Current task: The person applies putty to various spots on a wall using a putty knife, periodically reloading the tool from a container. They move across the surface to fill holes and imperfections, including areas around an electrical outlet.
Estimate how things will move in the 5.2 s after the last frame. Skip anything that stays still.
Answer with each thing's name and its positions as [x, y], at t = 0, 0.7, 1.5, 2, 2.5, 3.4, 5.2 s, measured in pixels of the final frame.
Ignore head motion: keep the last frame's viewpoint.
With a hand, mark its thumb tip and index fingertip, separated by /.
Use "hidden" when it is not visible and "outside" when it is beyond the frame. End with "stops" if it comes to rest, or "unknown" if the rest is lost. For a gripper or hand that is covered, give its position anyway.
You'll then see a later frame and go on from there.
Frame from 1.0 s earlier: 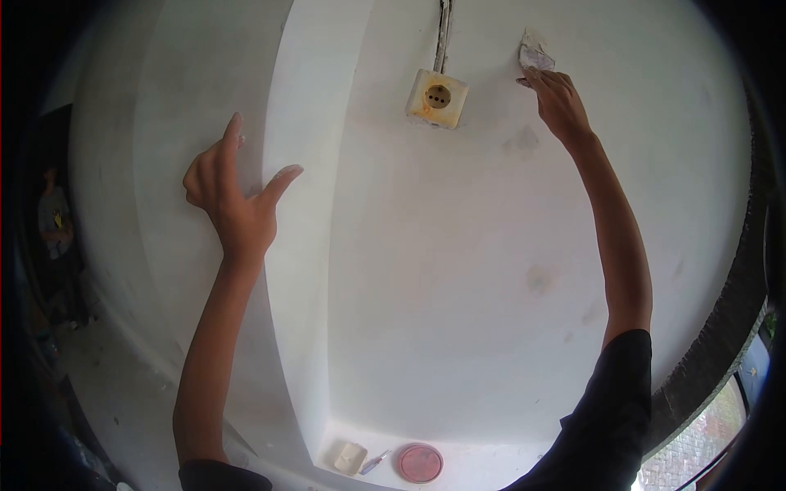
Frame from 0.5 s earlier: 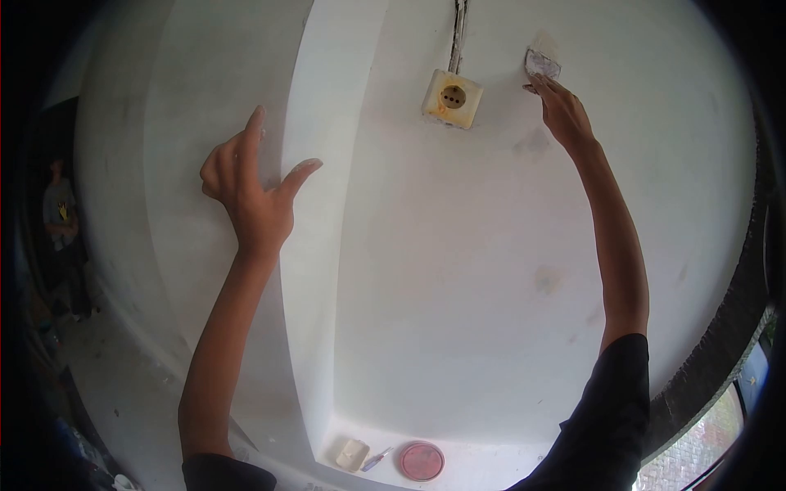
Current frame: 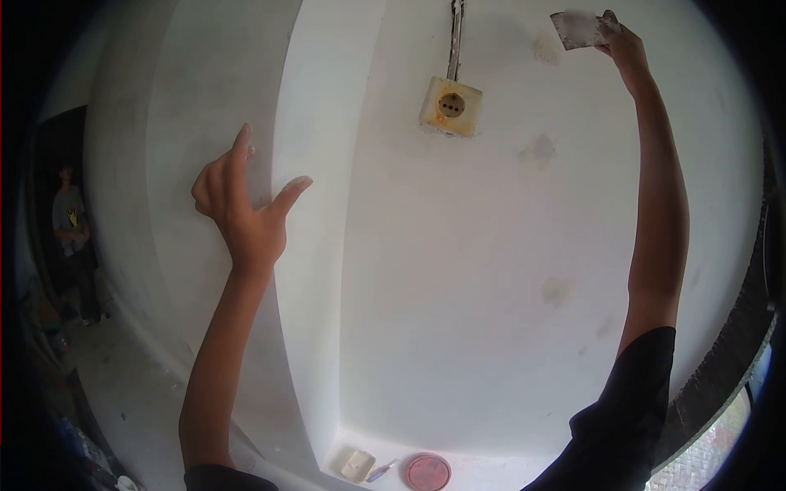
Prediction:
metal putty knife: [580, 29] [570, 36] [563, 46] [559, 52] [553, 58] [559, 44] hidden
left hand: [303, 181]/[252, 133] [288, 175]/[253, 136] [292, 173]/[257, 136] stops
right hand: [602, 20]/[598, 17] [581, 9]/[577, 11] [570, 35]/[559, 25] [566, 48]/[556, 35] [561, 53]/[551, 43] [565, 24]/[556, 10] unknown

